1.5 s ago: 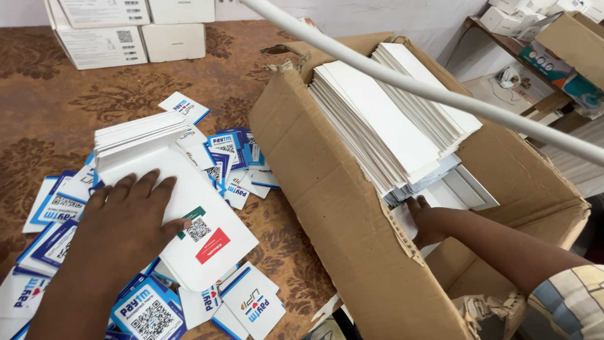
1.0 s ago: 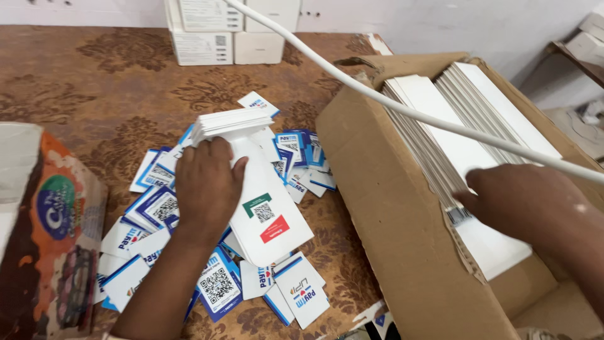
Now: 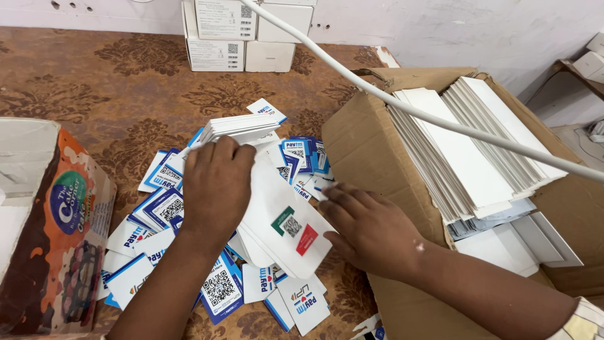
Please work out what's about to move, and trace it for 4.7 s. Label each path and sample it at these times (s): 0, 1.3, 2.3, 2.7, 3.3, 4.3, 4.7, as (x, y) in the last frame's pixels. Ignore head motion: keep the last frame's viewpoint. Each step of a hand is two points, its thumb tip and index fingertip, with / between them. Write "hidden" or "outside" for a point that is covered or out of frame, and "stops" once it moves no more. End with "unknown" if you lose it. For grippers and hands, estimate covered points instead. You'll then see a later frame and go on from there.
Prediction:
white QR code stands: (277, 208) (576, 244) (514, 253) (514, 250) (517, 256) stops
white QR code stands: hidden (283, 199) (283, 199) (283, 199) (280, 211) (296, 248) (305, 292)
left hand: (250, 160)/(251, 153) (320, 210)/(303, 150) (257, 181)/(230, 141) (229, 151)/(229, 146) (256, 173)/(245, 161) (298, 220)/(307, 209) (334, 258)/(355, 240)
right hand: (328, 236)/(322, 201) outside (573, 242)/(574, 245) (533, 226)/(561, 228) (333, 244)/(356, 232) (329, 217)/(327, 183) (350, 244)/(340, 213)

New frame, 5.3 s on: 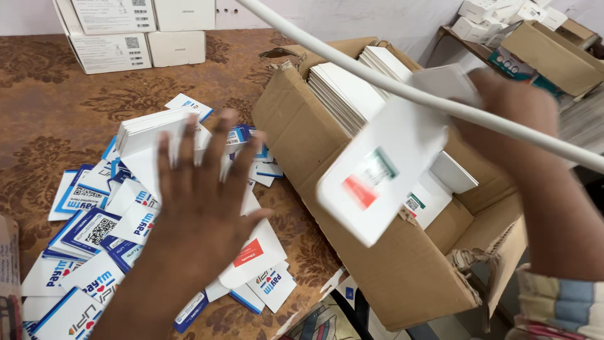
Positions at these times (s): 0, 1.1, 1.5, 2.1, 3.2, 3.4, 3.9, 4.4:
white QR code stands: (392, 146) (430, 194) (430, 188) (422, 185) stops
white QR code stands: (250, 222) (250, 222) (250, 222) (250, 222) (214, 214) (224, 214) (244, 231) (242, 236)
left hand: (270, 217)/(254, 139) (174, 200)/(126, 143) (174, 200)/(127, 139) (173, 183)/(119, 127) (172, 176)/(134, 139) (207, 193)/(173, 160) (217, 188)/(222, 160) (231, 188)/(234, 171)
right hand: (455, 114)/(473, 97) (453, 172)/(453, 172) (462, 162)/(462, 165) (419, 114)/(437, 111) (235, 200)/(231, 136) (235, 206)/(228, 145) (237, 196)/(243, 130) (238, 184)/(233, 151)

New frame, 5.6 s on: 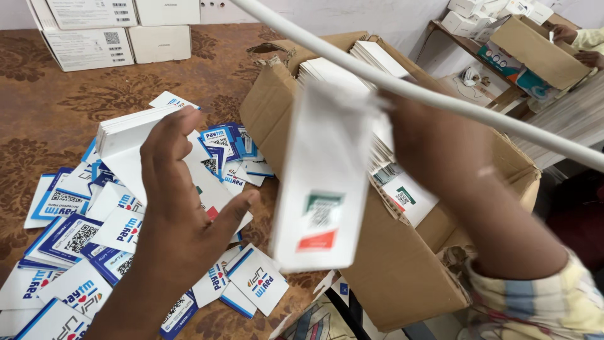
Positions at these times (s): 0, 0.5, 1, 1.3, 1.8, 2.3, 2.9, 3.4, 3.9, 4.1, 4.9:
white QR code stands: (324, 179) (439, 182) (419, 191) (420, 188) (399, 180) stops
white QR code stands: (193, 179) (193, 179) (193, 179) (193, 179) (193, 179) (193, 179) (193, 179) (186, 202) (214, 234) (234, 238) (432, 171)
left hand: (257, 194)/(192, 114) (207, 165)/(110, 86) (204, 169)/(139, 95) (203, 170)/(146, 101) (141, 220)/(102, 190) (146, 164)/(65, 109) (140, 174)/(108, 125) (156, 177)/(141, 160) (199, 196)/(191, 178) (203, 196)/(193, 177) (214, 170)/(200, 126)
right hand: (401, 114)/(402, 112) (472, 160)/(474, 139) (449, 170)/(446, 167) (460, 164)/(459, 167) (380, 129)/(388, 120) (213, 213)/(209, 203) (212, 216)/(217, 206) (201, 193)/(195, 171) (206, 184)/(190, 159) (221, 182)/(192, 156) (452, 161)/(466, 151)

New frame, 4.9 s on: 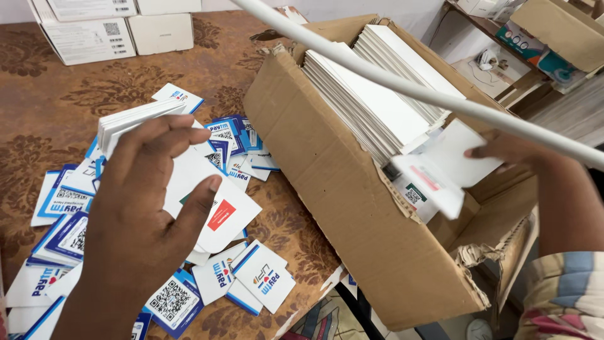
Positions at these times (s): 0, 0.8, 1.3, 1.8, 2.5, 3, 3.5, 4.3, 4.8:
white QR code stands: (445, 165) (431, 184) (430, 180) (419, 198) (419, 198) (419, 198) (419, 198) (419, 198) hidden
white QR code stands: (193, 184) (193, 184) (193, 184) (193, 184) (190, 192) (187, 219) (206, 272) (463, 165) (426, 189)
left hand: (218, 180)/(201, 133) (223, 184)/(212, 139) (216, 184)/(199, 131) (136, 171)/(61, 111) (129, 168)/(110, 153) (161, 176)/(166, 157) (210, 227)/(219, 203) (205, 180)/(164, 119) (201, 177)/(165, 120)
right hand: (467, 155)/(482, 144) (468, 156)/(468, 160) (463, 157)/(467, 155) (299, 166)/(300, 129) (224, 245)/(215, 220) (218, 192)/(221, 135) (238, 214)/(215, 183) (479, 140)/(493, 126) (454, 161)/(447, 156)

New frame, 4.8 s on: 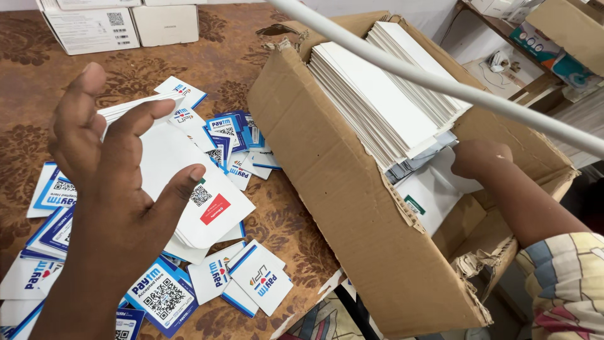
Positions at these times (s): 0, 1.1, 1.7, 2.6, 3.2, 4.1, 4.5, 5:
white QR code stands: (434, 192) (438, 184) (438, 183) (451, 187) (451, 187) (451, 187) (451, 187) hidden
white QR code stands: (184, 175) (184, 175) (184, 175) (184, 175) (199, 184) (233, 216) (389, 98) (438, 197)
left hand: (203, 172)/(169, 112) (192, 170)/(148, 104) (187, 172)/(140, 105) (143, 167)/(91, 116) (152, 164)/(134, 143) (208, 195)/(207, 148) (217, 188)/(196, 124) (222, 184)/(212, 132)
right hand: (464, 164)/(457, 159) (464, 160)/(471, 155) (465, 175)/(476, 168) (205, 207)/(184, 173) (222, 193)/(209, 151) (261, 150)/(245, 128) (459, 47)/(472, 51) (468, 190)/(481, 180)

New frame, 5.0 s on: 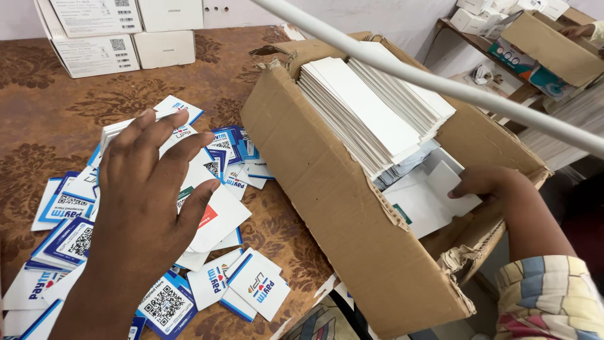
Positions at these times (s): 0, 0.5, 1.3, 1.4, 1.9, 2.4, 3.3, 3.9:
white QR code stands: (425, 200) (423, 194) (422, 188) (423, 189) (423, 187) (413, 186) stops
left hand: (216, 186)/(206, 139) (216, 187)/(209, 144) (219, 191)/(213, 152) (218, 192)/(212, 152) (220, 188)/(214, 147) (162, 179)/(121, 130) (131, 190)/(78, 143) (124, 170)/(106, 137)
right hand: (452, 191)/(463, 182) (455, 178)/(463, 175) (468, 169)/(464, 171) (469, 169)/(464, 171) (463, 172)/(463, 173) (366, 140)/(380, 123) (212, 215)/(198, 183) (212, 218)/(197, 187)

